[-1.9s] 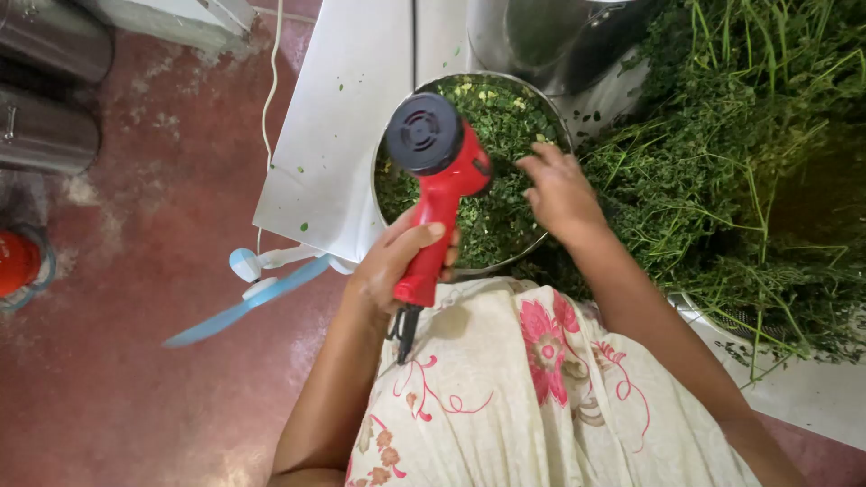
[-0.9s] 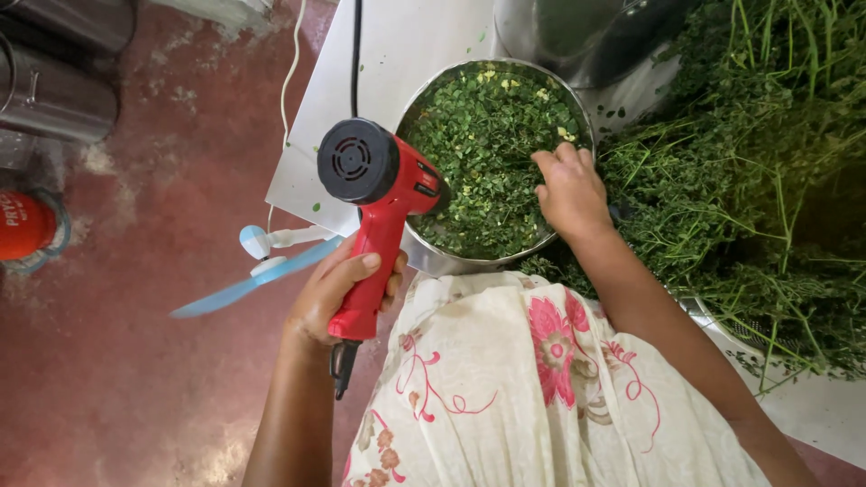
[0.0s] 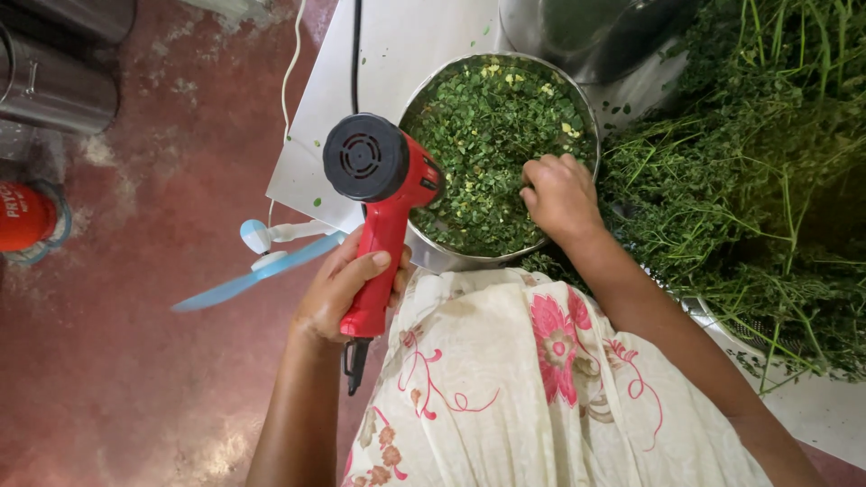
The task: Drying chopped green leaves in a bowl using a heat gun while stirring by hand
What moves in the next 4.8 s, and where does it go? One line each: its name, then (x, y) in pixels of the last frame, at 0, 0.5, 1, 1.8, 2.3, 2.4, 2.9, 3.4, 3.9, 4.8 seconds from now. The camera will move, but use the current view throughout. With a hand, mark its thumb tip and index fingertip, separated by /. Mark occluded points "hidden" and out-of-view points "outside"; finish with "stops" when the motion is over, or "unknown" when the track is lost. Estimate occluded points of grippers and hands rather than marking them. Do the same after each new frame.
red heat gun: (387, 196) (394, 217) (422, 156) (417, 175) (409, 175) (414, 180) (399, 182) (417, 196) (411, 135) (418, 183)
left hand: (388, 257)/(403, 228) (388, 275)/(403, 243) (427, 211)/(436, 188) (419, 236)/(430, 214) (414, 232)/(423, 212) (420, 238)/(430, 215) (405, 238)/(414, 214) (417, 249)/(429, 229) (419, 192)/(424, 168) (420, 230)/(427, 211)
right hand: (524, 193)/(528, 186) (527, 185)/(533, 179) (533, 200)/(538, 152) (532, 198)/(535, 181) (525, 206)/(528, 160) (526, 205)/(529, 165) (530, 203)/(531, 168) stops

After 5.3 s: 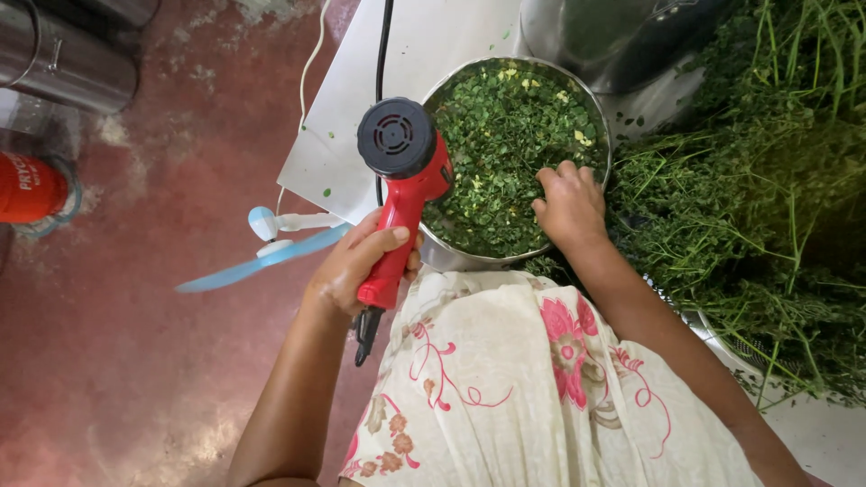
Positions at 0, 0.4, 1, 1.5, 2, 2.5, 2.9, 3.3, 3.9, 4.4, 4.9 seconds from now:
red heat gun: (406, 184) (417, 190) (419, 199) (433, 156) (442, 143) (441, 104) (492, 80) (517, 98) (427, 105) (384, 171) (402, 171)
chopped green leaves: (509, 158) (511, 158) (512, 157) (515, 158) (519, 159) (519, 155) (530, 159) (540, 161) (507, 157) (493, 166) (503, 156)
left hand: (404, 234)/(413, 215) (415, 241)/(424, 222) (415, 252)/(425, 228) (441, 221)/(441, 189) (443, 209)/(451, 184) (447, 169)/(449, 146) (490, 142)/(498, 118) (519, 175)/(518, 148) (446, 180)/(439, 157) (395, 250)/(397, 204) (403, 248)/(412, 207)
right hand: (536, 206)/(540, 181) (537, 206)/(542, 184) (537, 205)/(543, 188) (534, 205)/(539, 181) (527, 215)/(536, 198) (516, 212)/(520, 193) (515, 216)/(514, 192) (512, 226)/(510, 201) (524, 180)/(526, 142) (499, 148)/(503, 103) (531, 130)/(531, 102)

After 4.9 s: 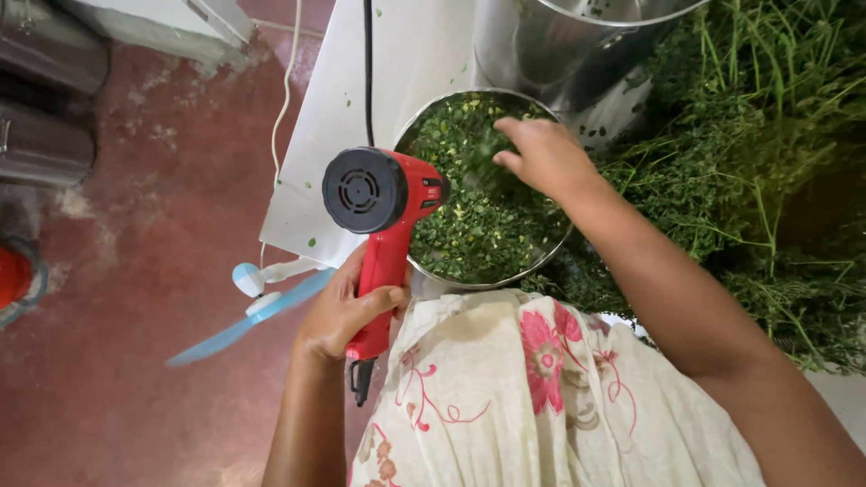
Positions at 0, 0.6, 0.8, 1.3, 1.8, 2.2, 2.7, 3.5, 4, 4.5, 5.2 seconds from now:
red heat gun: (388, 219) (404, 193) (386, 208) (377, 239) (411, 199) (469, 149) (492, 186) (360, 234) (386, 221) (436, 206) (400, 237)
chopped green leaves: (484, 189) (488, 182) (479, 189) (475, 200) (503, 195) (503, 195) (503, 195) (477, 189) (474, 190) (517, 209) (517, 209)
left hand: (402, 295)/(404, 252) (422, 271)/(421, 228) (406, 272)/(403, 234) (396, 309)/(393, 267) (429, 272)/(431, 237) (473, 225)/(478, 185) (486, 258)/(495, 226) (388, 302)/(382, 260) (406, 293)/(408, 255) (445, 287)/(450, 252) (419, 314)/(420, 276)
right hand: (503, 155)/(498, 129) (535, 165)/(539, 162) (513, 177)/(511, 149) (472, 177)/(464, 152) (539, 145)/(543, 142) (587, 152)/(587, 147) (596, 156)/(594, 151) (472, 215)/(451, 186) (517, 186)/(519, 179) (559, 185)/(556, 179) (550, 190)/(550, 185)

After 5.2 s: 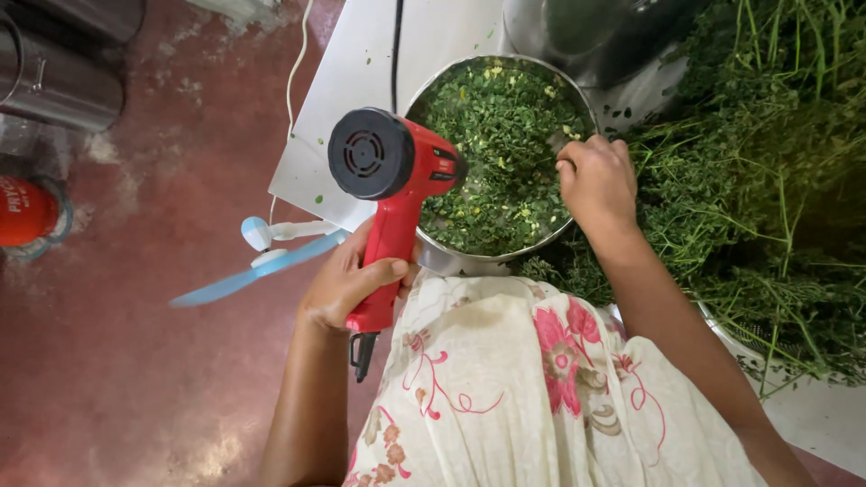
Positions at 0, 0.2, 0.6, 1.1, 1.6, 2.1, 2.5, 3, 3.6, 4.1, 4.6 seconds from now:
red heat gun: (398, 189) (415, 186) (406, 183) (462, 201) (412, 212) (402, 223) (416, 215) (465, 212) (394, 190) (410, 204) (407, 177)
left hand: (408, 267)/(415, 232) (420, 269)/(434, 234) (417, 266)/(422, 218) (447, 285)/(465, 250) (422, 274)/(420, 229) (406, 290)/(415, 247) (416, 284)/(428, 249) (452, 286)/(472, 245) (405, 254)/(409, 215) (415, 269)/(423, 237) (418, 242)/(414, 200)
right hand: (561, 168)/(562, 163) (564, 168)/(564, 163) (564, 167)/(566, 163) (568, 163)/(567, 162) (502, 235)/(502, 161) (521, 187)/(525, 180) (555, 169)/(555, 159) (575, 158)/(563, 151) (565, 159)/(559, 155) stops

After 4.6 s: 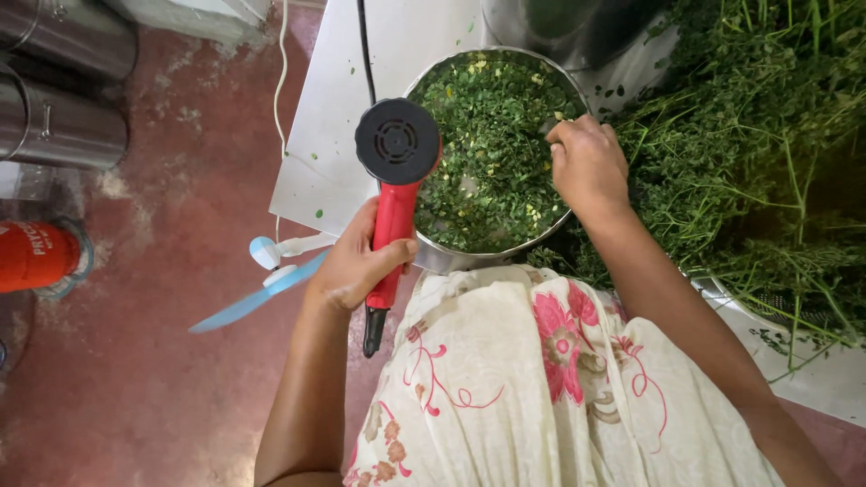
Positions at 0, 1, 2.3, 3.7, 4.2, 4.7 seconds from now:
red heat gun: (398, 184) (401, 158) (386, 139) (460, 82) (490, 85) (522, 119)
chopped green leaves: (495, 149) (503, 143) (463, 147) (520, 158) stops
left hand: (416, 248)/(409, 205) (423, 222)/(416, 179) (403, 207)/(402, 173) (475, 155)/(478, 129) (504, 165)/(503, 131) (532, 189)/(530, 147)
right hand: (555, 149)/(552, 141) (542, 154)/(541, 132) (463, 195)/(457, 159) (586, 149)/(590, 135) (590, 150)/(592, 142) (595, 143)/(597, 137)

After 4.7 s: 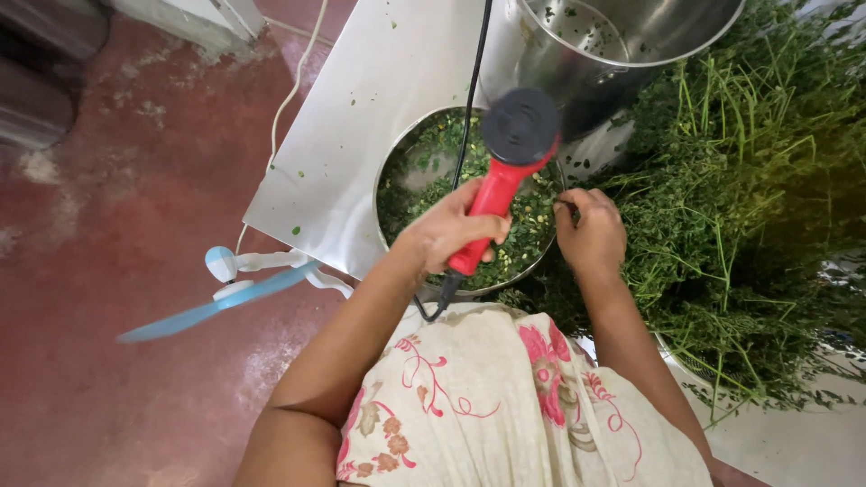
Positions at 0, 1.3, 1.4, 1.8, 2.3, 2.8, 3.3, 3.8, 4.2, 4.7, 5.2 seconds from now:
red heat gun: (507, 169) (530, 160) (527, 157) (455, 154) (473, 133) (472, 133) (492, 135) (496, 140) (501, 140) (496, 194) (380, 190)
left hand: (511, 231)/(510, 194) (516, 223)/(509, 179) (514, 219)/(506, 177) (463, 223)/(452, 181) (484, 195)/(485, 166) (485, 196)/(480, 167) (499, 197)/(498, 172) (499, 207)/(494, 170) (504, 199)/(509, 174) (485, 247)/(495, 229) (396, 249)/(395, 232)
right hand: (561, 202)/(563, 196) (557, 201)/(558, 198) (556, 203)/(558, 198) (551, 208)/(556, 203) (553, 207)/(556, 201) (552, 209)/(555, 201) (555, 207)/(555, 203) (554, 206)/(555, 208) (559, 207)/(560, 202) (582, 199)/(587, 179) (524, 210)/(532, 187)

